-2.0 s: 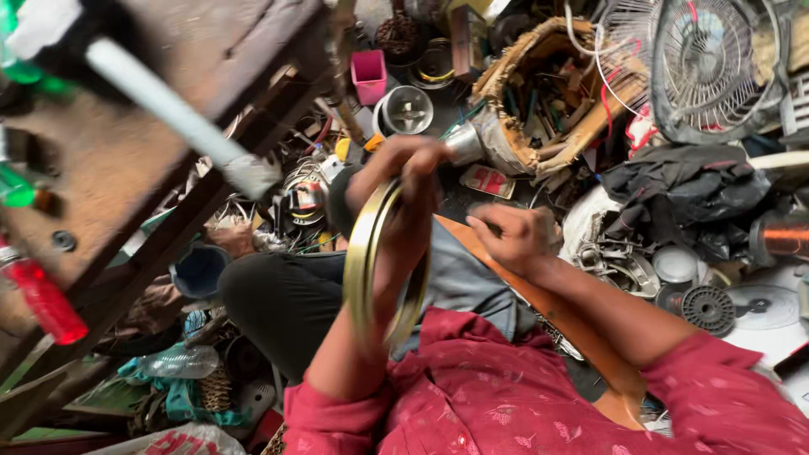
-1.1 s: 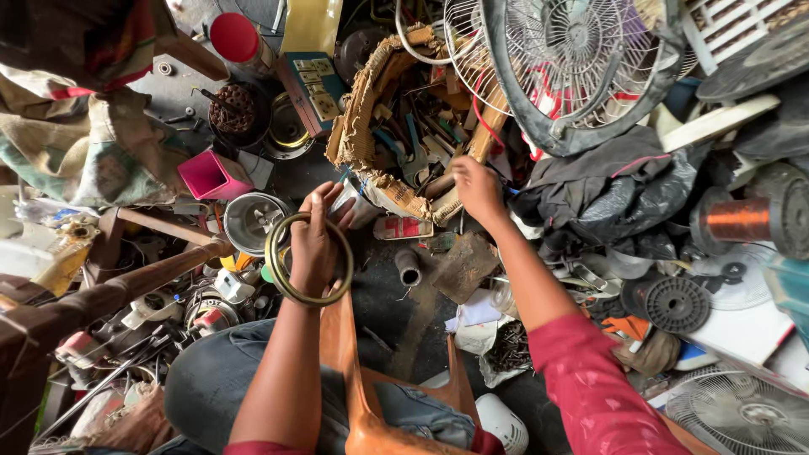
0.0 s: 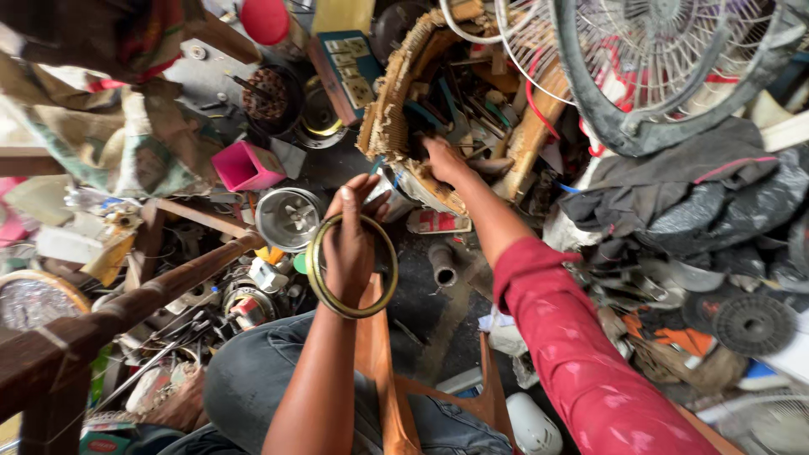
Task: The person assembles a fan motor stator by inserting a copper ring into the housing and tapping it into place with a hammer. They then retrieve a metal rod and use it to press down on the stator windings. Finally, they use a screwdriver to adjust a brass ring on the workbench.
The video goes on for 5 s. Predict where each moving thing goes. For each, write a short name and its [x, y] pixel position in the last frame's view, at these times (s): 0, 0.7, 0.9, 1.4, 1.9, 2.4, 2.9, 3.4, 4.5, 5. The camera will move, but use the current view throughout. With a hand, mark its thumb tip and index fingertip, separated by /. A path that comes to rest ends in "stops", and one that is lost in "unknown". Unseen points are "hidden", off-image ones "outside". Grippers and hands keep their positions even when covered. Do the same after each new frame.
brass ring: [351, 265] hidden hidden outside outside outside outside outside hidden hidden
right hand: [438, 159]/[430, 151] [314, 233]/[351, 253] outside outside outside outside outside outside outside outside

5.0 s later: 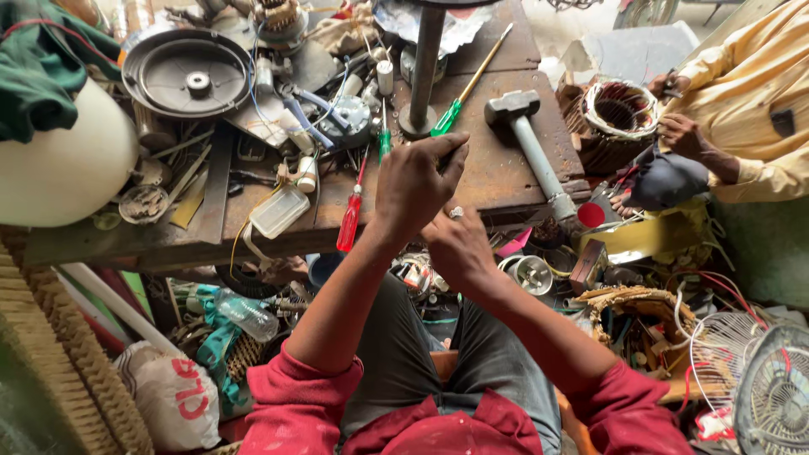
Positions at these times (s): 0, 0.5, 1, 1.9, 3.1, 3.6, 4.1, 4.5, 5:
brass ring: hidden [443, 171] [438, 176] [441, 175] [449, 158] [455, 157] [449, 156] stops
green sandpaper piece: hidden [449, 208] [425, 234] hidden [448, 204] [448, 202] hidden hidden hidden
left hand: [465, 151]/[465, 134] [461, 150]/[459, 133] [452, 158]/[451, 142] [453, 153]/[451, 138] [466, 140]/[458, 124] [464, 136]/[456, 122] [462, 130]/[453, 117] stops
right hand: [431, 233]/[418, 222] [443, 230]/[423, 214] [427, 245]/[408, 226] [420, 248]/[411, 232] [437, 229]/[426, 217] [436, 225]/[417, 216] [429, 222]/[420, 210] [426, 222]/[414, 212] [423, 223]/[413, 209]

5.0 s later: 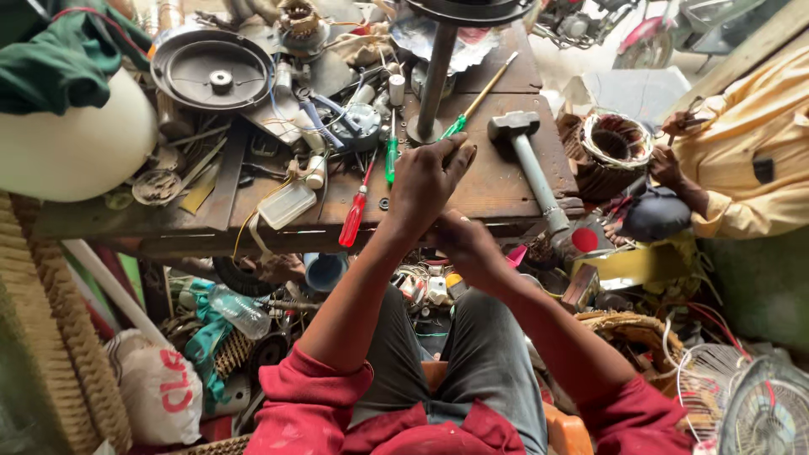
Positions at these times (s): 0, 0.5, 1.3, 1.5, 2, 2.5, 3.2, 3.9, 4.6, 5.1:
brass ring: [455, 169] [457, 170] [464, 161] [464, 160] [463, 162] [462, 162] [464, 164] [471, 156] [457, 167] [455, 167]
left hand: [472, 145]/[464, 131] [475, 149]/[466, 134] [464, 155]/[464, 134] [466, 153]/[467, 131] [467, 152]/[466, 131] [463, 150]/[463, 129] [467, 154]/[466, 133] [458, 167]/[459, 137] [453, 154]/[456, 136] [457, 152]/[459, 133]
right hand: [430, 231]/[421, 218] [455, 219]/[447, 211] [443, 226]/[431, 216] [430, 227]/[422, 215] [455, 218]/[443, 204] [435, 226]/[424, 215] [457, 215]/[441, 206] [456, 211]/[434, 192] [432, 224]/[417, 202] [433, 231]/[415, 218]

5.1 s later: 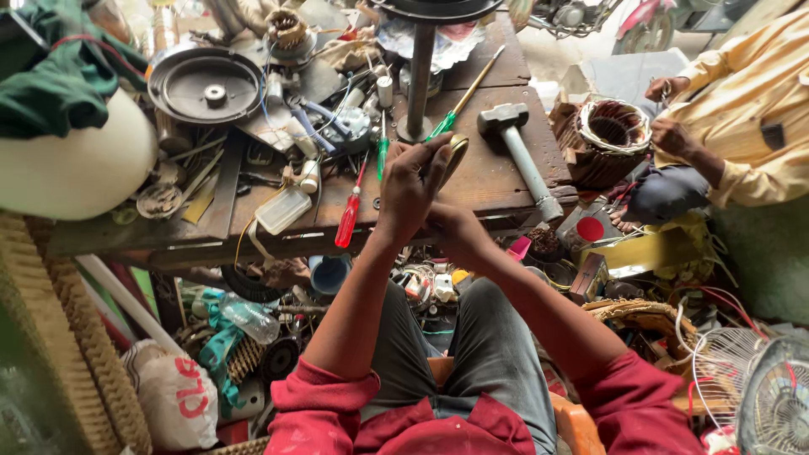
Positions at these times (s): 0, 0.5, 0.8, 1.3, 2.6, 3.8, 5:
brass ring: [447, 163] [446, 159] [446, 159] [448, 150] [447, 160] [447, 160] [442, 148]
left hand: [449, 148]/[449, 129] [445, 144]/[446, 128] [445, 143]/[445, 128] [444, 155]/[442, 122] [445, 147]/[448, 122] [448, 144]/[452, 117] [426, 156]/[426, 127]
right hand: [430, 228]/[412, 216] [444, 222]/[420, 205] [433, 217]/[417, 197] [445, 205]/[425, 183] [436, 221]/[418, 204] [434, 221]/[413, 198] [444, 203]/[420, 190]

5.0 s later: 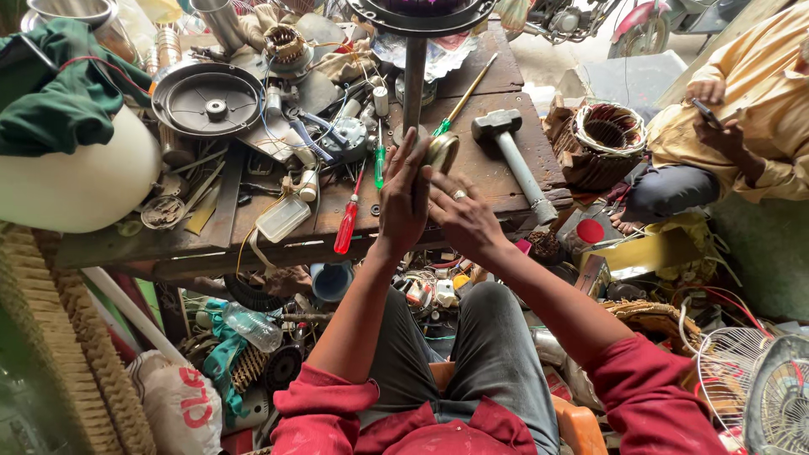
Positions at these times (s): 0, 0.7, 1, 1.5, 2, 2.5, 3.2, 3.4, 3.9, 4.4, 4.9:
left hand: [424, 168]/[424, 140] [436, 165]/[438, 142] [436, 163]/[438, 140] [436, 159]/[437, 136] [442, 162]/[444, 139] [438, 162]/[440, 140] [442, 162]/[444, 140] stops
right hand: [444, 214]/[420, 201] [446, 225]/[425, 207] [450, 223]/[428, 205] [429, 231]/[402, 209] [449, 210]/[430, 202] [454, 219]/[423, 202] [457, 209]/[441, 189] [464, 201]/[452, 185] [462, 207]/[446, 187] [436, 218]/[429, 203] [437, 225]/[434, 219]

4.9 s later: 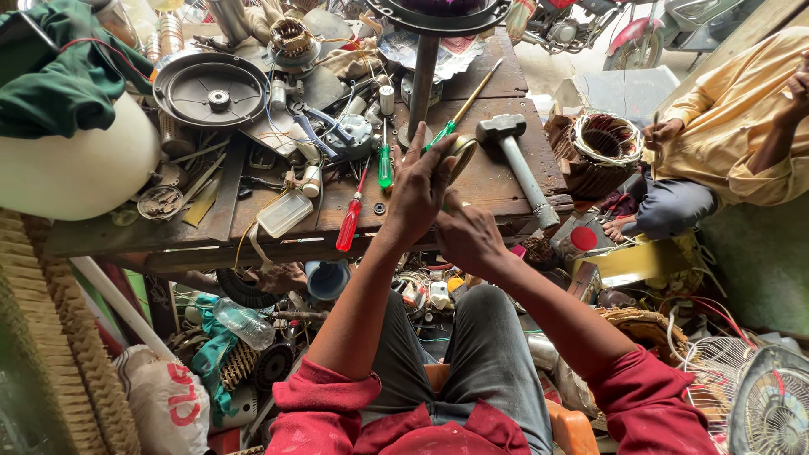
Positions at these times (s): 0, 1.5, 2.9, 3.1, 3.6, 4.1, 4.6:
green sandpaper piece: hidden [460, 188] [438, 221] [460, 193] [437, 219] [455, 194] [440, 218]
left hand: [453, 158]/[454, 135] [462, 143]/[457, 128] stops
right hand: [440, 222]/[437, 216] [458, 218]/[434, 203] [442, 229]/[420, 202] [457, 222]/[432, 203] [439, 233]/[415, 210] [454, 218]/[430, 193] [446, 227]/[417, 201]

